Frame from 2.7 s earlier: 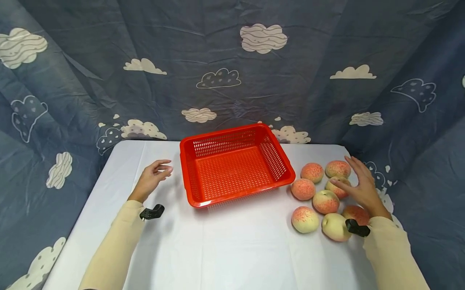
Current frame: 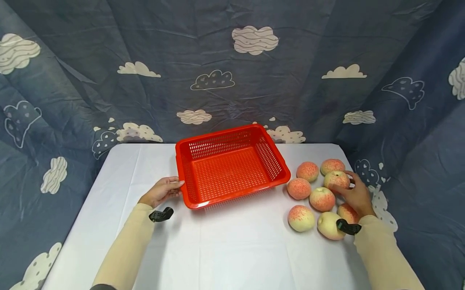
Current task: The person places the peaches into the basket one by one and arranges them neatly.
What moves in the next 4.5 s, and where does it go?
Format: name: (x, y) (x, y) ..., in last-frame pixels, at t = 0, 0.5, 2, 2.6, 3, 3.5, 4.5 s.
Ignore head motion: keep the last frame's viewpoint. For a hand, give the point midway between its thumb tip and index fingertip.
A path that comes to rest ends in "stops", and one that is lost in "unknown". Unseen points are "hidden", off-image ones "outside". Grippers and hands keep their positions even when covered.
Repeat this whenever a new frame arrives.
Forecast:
pale yellow-pink peach with dark stem: (336, 182) (336, 178) (276, 143) (239, 143) (223, 147) (208, 153) (196, 160)
right hand: (343, 176) (343, 173) (284, 141) (246, 141) (230, 146) (215, 151) (204, 157)

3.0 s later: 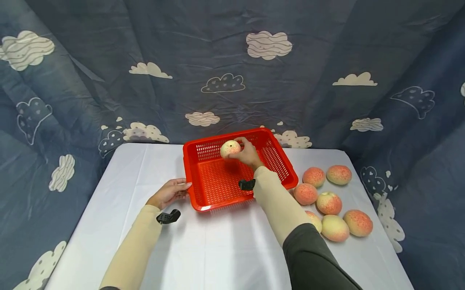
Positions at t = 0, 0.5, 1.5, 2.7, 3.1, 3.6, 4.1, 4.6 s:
pale yellow-pink peach with dark stem: (231, 150) (215, 156) (203, 162) stops
right hand: (237, 149) (223, 154) (211, 159) (246, 163) (269, 170) (305, 177) (338, 190) (360, 202)

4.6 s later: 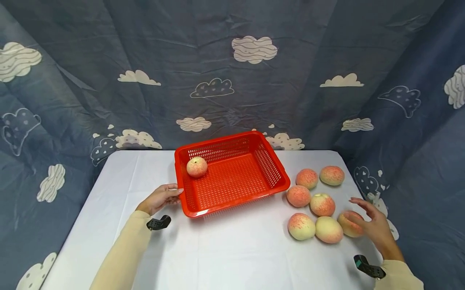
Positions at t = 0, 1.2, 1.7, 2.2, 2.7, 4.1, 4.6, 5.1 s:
speckled pink and yellow peach: (352, 223) (352, 223) (354, 215) (344, 196) (321, 181) (254, 154) (232, 157) (219, 161)
right hand: (352, 203) (354, 218) (358, 207) (348, 190) (328, 176) (260, 152) (238, 155) (224, 160)

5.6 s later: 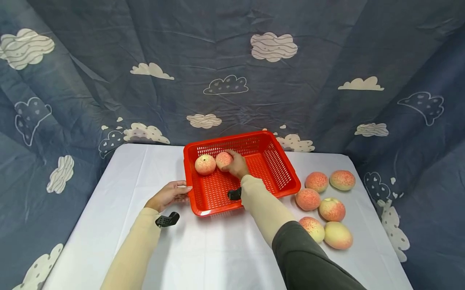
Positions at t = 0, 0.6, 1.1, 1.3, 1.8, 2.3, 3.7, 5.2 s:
rosy peach with yellow top: (332, 210) (332, 210) (332, 210) (332, 210) (332, 210) (332, 210) (332, 210) (340, 206)
right hand: (230, 160) (235, 158) (247, 159) (255, 161) (278, 164) (309, 175) (342, 197) (342, 201)

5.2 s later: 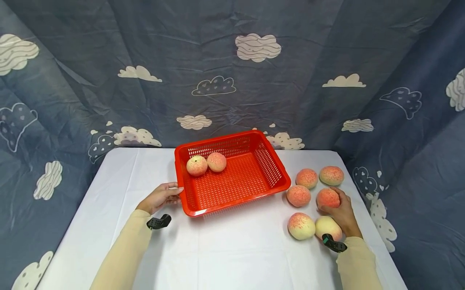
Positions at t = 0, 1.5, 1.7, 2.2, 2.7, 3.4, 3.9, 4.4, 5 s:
rosy peach with yellow top: (328, 200) (323, 179) (315, 173) (288, 157) (265, 150) (250, 150) (239, 154) (235, 158) (234, 158)
right hand: (332, 196) (327, 176) (319, 169) (292, 154) (269, 149) (254, 147) (244, 152) (240, 155) (239, 155)

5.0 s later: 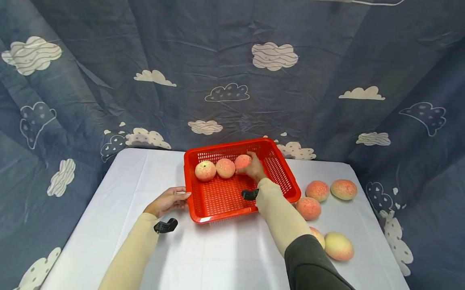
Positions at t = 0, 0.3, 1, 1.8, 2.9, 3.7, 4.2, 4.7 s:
coral pink peach: (308, 209) (308, 209) (308, 209) (308, 209) (310, 210) (310, 211) (311, 209) (316, 201)
right hand: (249, 161) (254, 160) (267, 162) (304, 179) (312, 203) (313, 206) (316, 205) (321, 196)

